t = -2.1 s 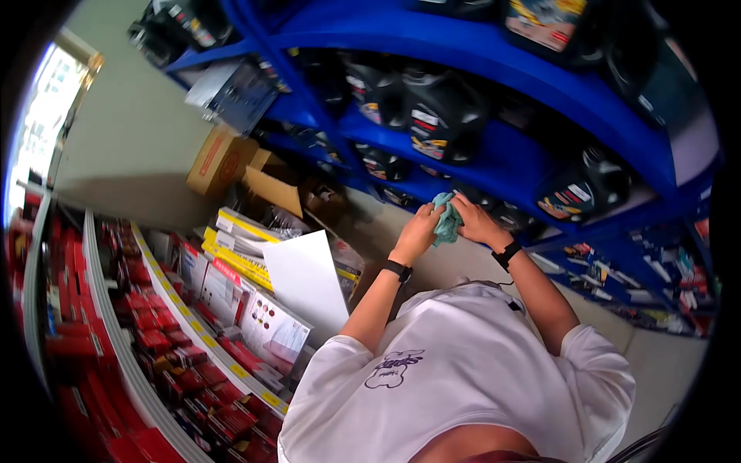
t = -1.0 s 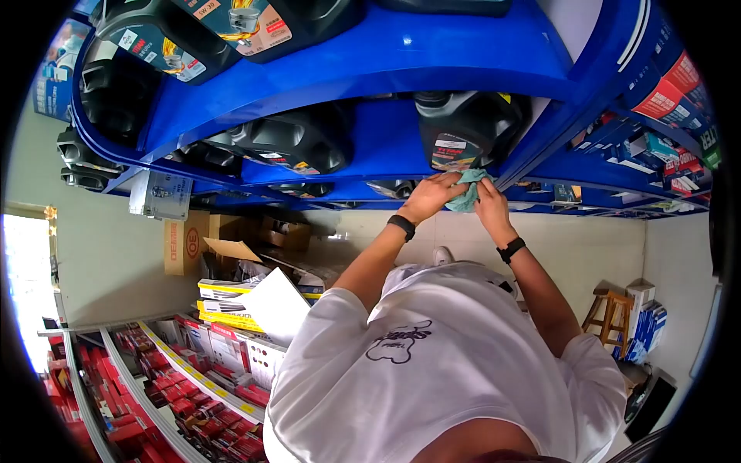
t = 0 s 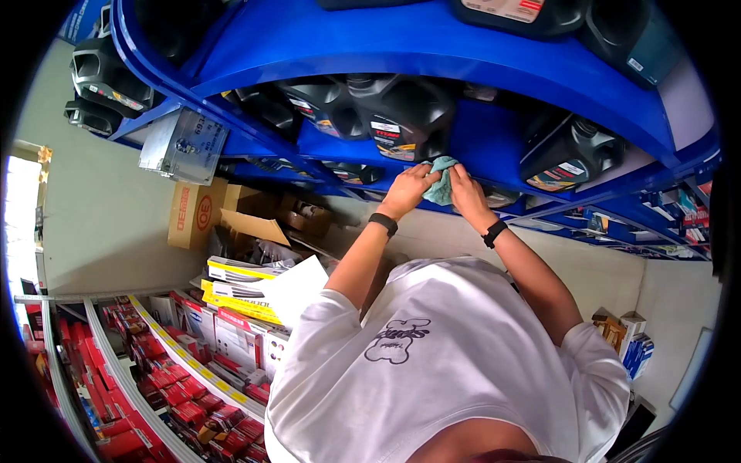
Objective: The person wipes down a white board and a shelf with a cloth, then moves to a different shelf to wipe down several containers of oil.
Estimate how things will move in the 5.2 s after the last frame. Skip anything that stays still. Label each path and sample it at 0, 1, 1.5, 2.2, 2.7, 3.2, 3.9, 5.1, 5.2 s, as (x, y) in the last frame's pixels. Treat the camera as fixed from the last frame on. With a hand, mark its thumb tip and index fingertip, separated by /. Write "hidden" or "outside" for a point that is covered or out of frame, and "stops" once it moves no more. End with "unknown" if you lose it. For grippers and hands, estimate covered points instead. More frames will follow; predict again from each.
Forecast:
teal cleaning cloth: (441, 181) (345, 168) (324, 164) (358, 175) (387, 183) (401, 180) (397, 133) (388, 153) (392, 154)
left hand: (425, 181)/(437, 171) (327, 169)/(341, 151) (312, 157)/(319, 144) (349, 179)/(355, 158) (377, 192)/(380, 157) (396, 195)/(392, 159) (395, 154)/(392, 146) (389, 167)/(394, 146) (395, 167)/(403, 147)
right hand: (453, 182)/(451, 169) (360, 161)/(360, 154) (334, 160)/(335, 155) (371, 192)/(364, 158) (399, 182)/(390, 153) (414, 168)/(403, 157) (422, 142)/(409, 122) (410, 169)/(397, 158) (419, 176)/(408, 158)

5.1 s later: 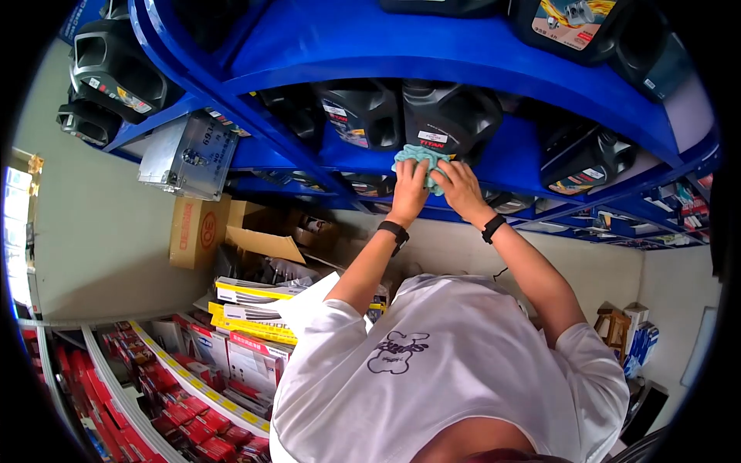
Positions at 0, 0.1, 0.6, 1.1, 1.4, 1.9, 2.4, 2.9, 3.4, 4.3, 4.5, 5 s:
teal cleaning cloth: (424, 163) (429, 163) (463, 150) (448, 166) (448, 171) (450, 194) (549, 173) (573, 170) (552, 191) (577, 192) (568, 192) (554, 199)
left hand: (424, 177)/(432, 156) (432, 176)/(442, 157) (462, 165)/(477, 140) (461, 178)/(467, 157) (459, 186)/(462, 162) (449, 213)/(458, 183) (537, 199)/(556, 171) (561, 185)/(574, 163) (542, 198)/(554, 180) (574, 205)/(592, 190) (566, 209)/(584, 192) (550, 213)/(567, 200)
right hand: (446, 179)/(435, 167) (454, 185)/(447, 167) (482, 170)/(484, 142) (476, 172)/(470, 152) (475, 176)/(466, 161) (472, 205)/(464, 184) (554, 206)/(562, 174) (582, 195)/(592, 171) (565, 203)/(566, 186) (580, 200)/(588, 180) (570, 202)/(578, 182) (558, 215)/(566, 197)

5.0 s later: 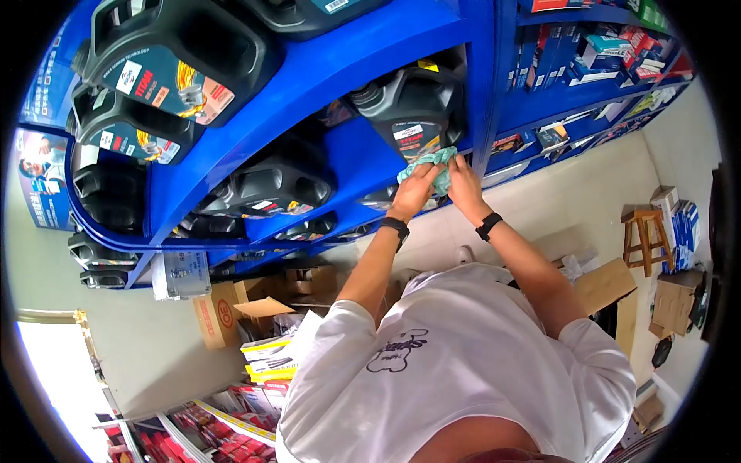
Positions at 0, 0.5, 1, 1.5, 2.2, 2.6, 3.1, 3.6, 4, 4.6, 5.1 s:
teal cleaning cloth: (433, 168) (390, 180) (355, 197) (320, 218) (270, 237) (264, 241) (272, 237) (289, 229) (310, 224) (379, 195) (440, 196)
left hand: (432, 186)/(442, 162) (393, 195)/(397, 172) (358, 208)/(356, 187) (319, 233)/(317, 215) (268, 245)/(266, 230) (261, 245)/(256, 228) (273, 237)/(268, 223) (290, 237)/(285, 219) (314, 235)/(313, 217) (376, 208)/(381, 186) (437, 206)/(444, 186)
right hand: (454, 178)/(451, 155) (416, 185)/(411, 173) (380, 198)/(375, 186) (344, 218)/(334, 208) (288, 233)/(284, 228) (276, 237)/(271, 232) (288, 235)/(282, 229) (306, 225)/(304, 219) (327, 217)/(324, 211) (400, 192)/(393, 176) (456, 207)/(449, 177)

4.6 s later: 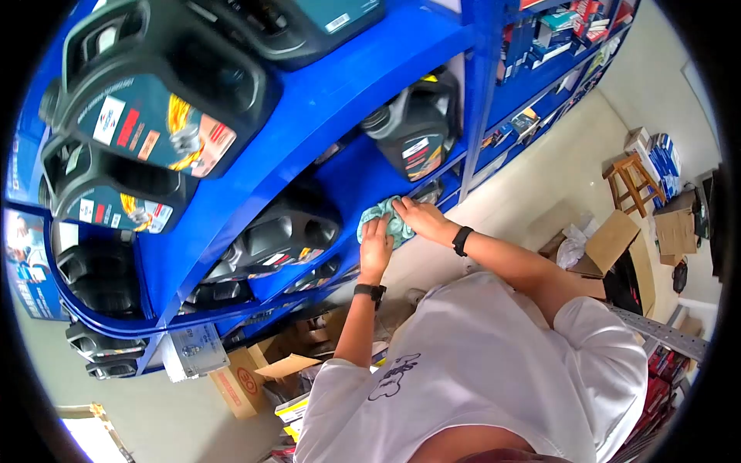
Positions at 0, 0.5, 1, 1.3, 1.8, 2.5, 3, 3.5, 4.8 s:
teal cleaning cloth: (388, 221) (448, 205) (489, 178) (496, 154) (510, 111) (501, 120) (506, 114) (500, 93) (490, 115)
left hand: (388, 234)/(387, 212) (447, 215)/(449, 194) (485, 189)/(495, 176) (496, 169)/(507, 157) (507, 136)/(513, 113) (494, 138)/(493, 114) (506, 136)/(503, 112) (503, 127)/(510, 96) (485, 144)/(488, 124)
right hand: (407, 212)/(398, 198) (466, 212)/(452, 184) (489, 189)/(492, 161) (503, 165)/(505, 139) (520, 121)/(513, 98) (505, 125)/(496, 108) (514, 121)/(502, 106) (502, 109)/(499, 84) (495, 130)/(480, 119)

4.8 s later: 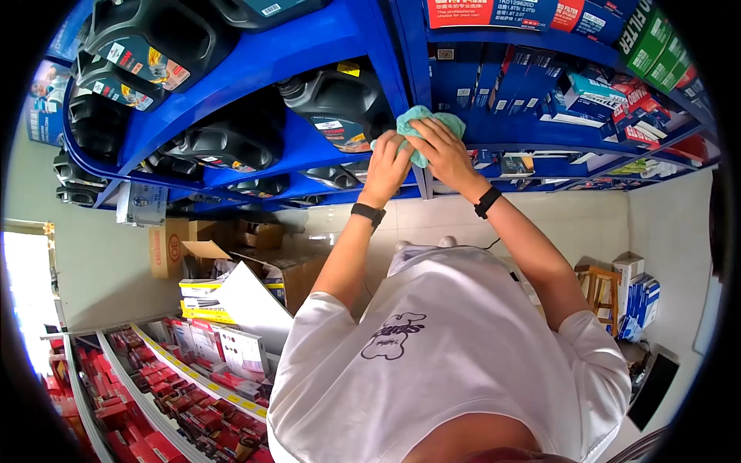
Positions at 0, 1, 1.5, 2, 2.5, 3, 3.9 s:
teal cleaning cloth: (426, 131) (429, 146) (426, 153) (416, 117) (425, 151) (367, 120) (368, 161)
left hand: (409, 154)/(414, 138) (407, 159)/(411, 149) (405, 171)/(408, 157) (392, 131)/(395, 120) (395, 163)/(403, 151) (345, 141)/(346, 125) (345, 174)/(348, 159)
right hand: (426, 147)/(407, 129) (424, 157)/(410, 144) (428, 170)/(409, 149) (410, 128)/(397, 111) (422, 164)/(408, 145) (366, 138)/(342, 117) (364, 174)/(347, 155)

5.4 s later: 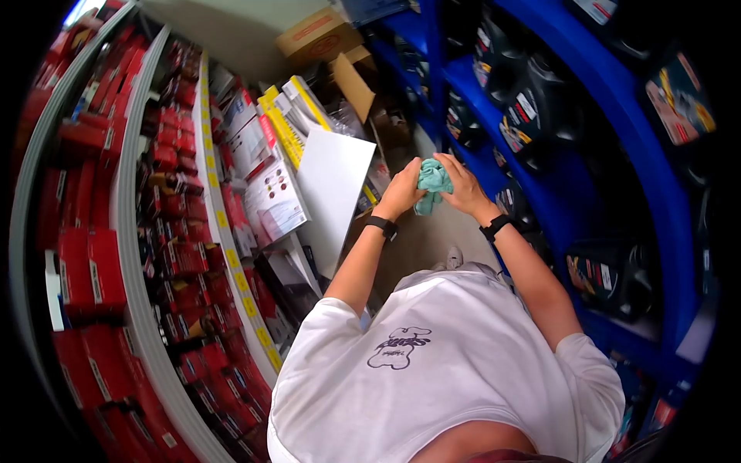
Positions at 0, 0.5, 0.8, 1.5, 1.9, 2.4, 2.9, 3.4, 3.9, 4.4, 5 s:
teal cleaning cloth: (432, 183) (376, 192) (339, 191) (267, 187) (267, 196) (274, 194) (274, 184) (277, 189) (274, 180) (256, 231) (252, 284)
left hand: (425, 186)/(423, 165) (363, 198)/(358, 182) (334, 199)/(324, 185) (281, 202)/(251, 199) (296, 217)/(271, 217) (300, 212)/(273, 217) (297, 217)/(271, 217) (292, 221)/(271, 216) (297, 212)/(269, 217) (278, 228)/(265, 228) (277, 300)/(265, 302)
right hand: (442, 188)/(435, 152) (386, 203)/(368, 183) (346, 202)/(321, 170) (279, 181)/(260, 176) (288, 204)/(269, 200) (288, 200)/(275, 199) (288, 177)/(266, 183) (289, 187)/(276, 194) (283, 169)/(264, 178) (261, 218)/(240, 223) (252, 270)/(231, 280)

